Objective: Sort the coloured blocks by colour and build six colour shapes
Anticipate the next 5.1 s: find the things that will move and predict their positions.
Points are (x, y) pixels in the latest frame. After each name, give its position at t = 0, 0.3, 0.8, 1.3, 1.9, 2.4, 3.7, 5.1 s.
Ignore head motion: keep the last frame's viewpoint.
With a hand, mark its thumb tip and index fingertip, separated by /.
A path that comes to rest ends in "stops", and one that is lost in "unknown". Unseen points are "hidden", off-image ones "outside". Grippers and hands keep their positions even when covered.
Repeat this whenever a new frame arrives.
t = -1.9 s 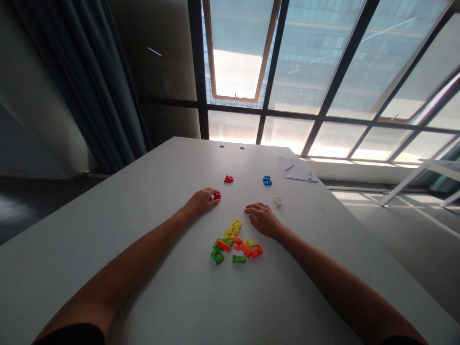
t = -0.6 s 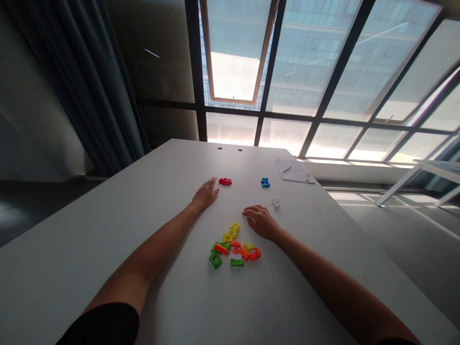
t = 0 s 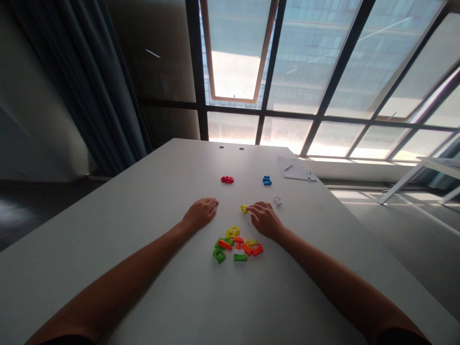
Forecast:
yellow block: (244, 209) (246, 205) (246, 202) (250, 178) stops
yellow block: (234, 230) (234, 230) (234, 230) (234, 230) (234, 230) (247, 203) (242, 196) (244, 179)
right hand: (252, 216)/(243, 211) (255, 212)/(248, 203) (249, 210)/(242, 204) (242, 188)/(244, 178) (245, 221)/(235, 225) (252, 211)/(246, 202) (243, 200)/(240, 195) (243, 189)/(243, 181)

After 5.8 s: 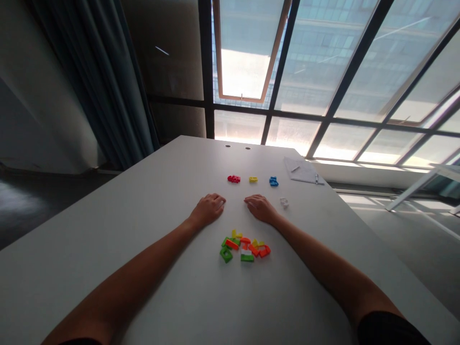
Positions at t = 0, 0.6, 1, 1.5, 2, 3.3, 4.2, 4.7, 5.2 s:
yellow block: (236, 234) (241, 217) (253, 202) (250, 192) (247, 185) (250, 182) stops
yellow block: (258, 243) (258, 243) (258, 243) (258, 243) (258, 243) (258, 243) (260, 219) (260, 189) (262, 182)
right hand: (248, 205)/(243, 203) (244, 217)/(237, 216) (258, 205)/(252, 201) (255, 198)/(251, 195) (251, 190)/(247, 186) (253, 212)/(248, 212) (258, 219)/(258, 218) (263, 192)/(258, 192) (263, 184)/(261, 178)

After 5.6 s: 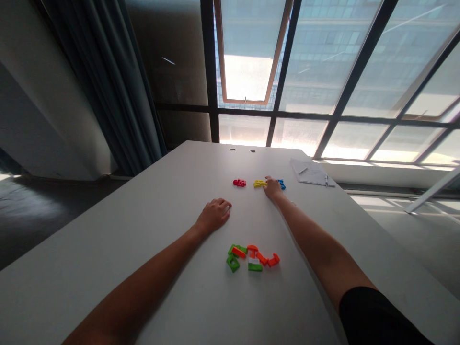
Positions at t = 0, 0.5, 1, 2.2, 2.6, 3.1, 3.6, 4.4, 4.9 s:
orange block: (252, 248) (252, 248) (253, 249) (264, 206) stops
orange block: (262, 259) (262, 259) (262, 259) (262, 259) (262, 226) (263, 214) (262, 208) stops
right hand: (265, 187)/(265, 178) (267, 190)/(262, 184) (253, 247)/(249, 250) (259, 234)/(256, 234) (262, 220)/(259, 220) (263, 218)/(261, 216) (265, 219)/(259, 209) (265, 218)/(259, 207) (271, 253)/(266, 248)

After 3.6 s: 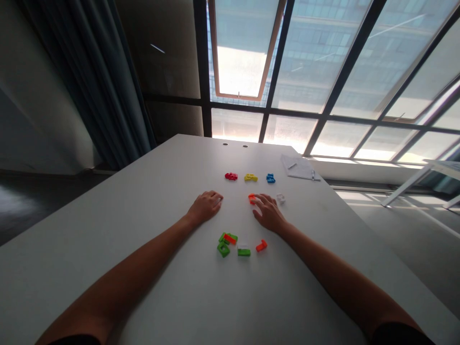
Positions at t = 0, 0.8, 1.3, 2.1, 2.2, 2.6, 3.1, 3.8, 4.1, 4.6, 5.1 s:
orange block: (262, 246) (262, 246) (261, 247) (260, 206) (261, 207) (259, 207) (261, 202) (257, 199) stops
orange block: (230, 239) (230, 239) (230, 239) (230, 239) (230, 239) (230, 239) (230, 239) (230, 239) (230, 239) (250, 209) (269, 197)
right hand: (255, 210)/(249, 202) (255, 210)/(250, 200) (259, 241)/(255, 236) (260, 207)/(257, 202) (263, 208)/(256, 203) (258, 207)/(256, 205) (264, 207)/(260, 203) (261, 205)/(256, 194) (234, 234)/(230, 230) (247, 208)/(246, 203) (268, 198)/(266, 198)

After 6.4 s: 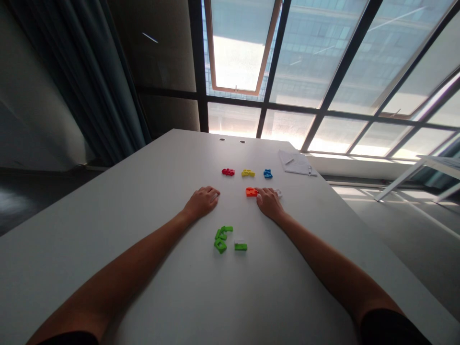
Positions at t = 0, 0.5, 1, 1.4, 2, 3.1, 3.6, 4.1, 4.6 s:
green block: (228, 228) (228, 228) (235, 205) (236, 204) (215, 190) (221, 189) stops
green block: (241, 246) (241, 246) (241, 246) (241, 246) (241, 246) (242, 217) (240, 218) (236, 217) (234, 215)
white block: (239, 241) (239, 241) (239, 241) (239, 241) (239, 241) (241, 212) (237, 213) (238, 213) (246, 211)
left hand: (216, 198)/(219, 196) (216, 198)/(219, 195) (216, 199)/(222, 195) (227, 208)/(235, 203) (214, 193)/(215, 193) (214, 196)/(222, 187) (224, 205)/(233, 204) (235, 219)/(235, 216) (228, 211)/(229, 214)
right hand: (259, 197)/(254, 189) (244, 216)/(237, 216) (245, 213)/(236, 205) (246, 213)/(237, 202) (240, 226)/(234, 223) (245, 216)/(243, 216) (244, 220)/(237, 212) (244, 220)/(238, 219) (248, 213)/(243, 213)

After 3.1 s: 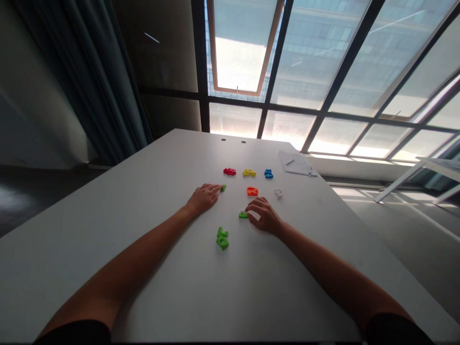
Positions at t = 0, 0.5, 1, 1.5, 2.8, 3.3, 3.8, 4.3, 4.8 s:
green block: (244, 216) (241, 216) (238, 215) (235, 213) (224, 188) stops
white block: (242, 210) (238, 211) (239, 211) (247, 209) (247, 209) (251, 210) (274, 203) (262, 200) (281, 185)
left hand: (216, 195)/(224, 186) (225, 203)/(235, 202) (237, 217)/(237, 214) (230, 209)/(231, 212) (223, 191)/(225, 189) stops
right hand: (246, 214)/(244, 214) (245, 218)/(238, 210) (245, 218)/(240, 217) (249, 211)/(245, 212) (249, 211)/(242, 208) (254, 212)/(248, 210) (276, 205)/(272, 205) (264, 204)/(261, 202) (284, 189)/(282, 188)

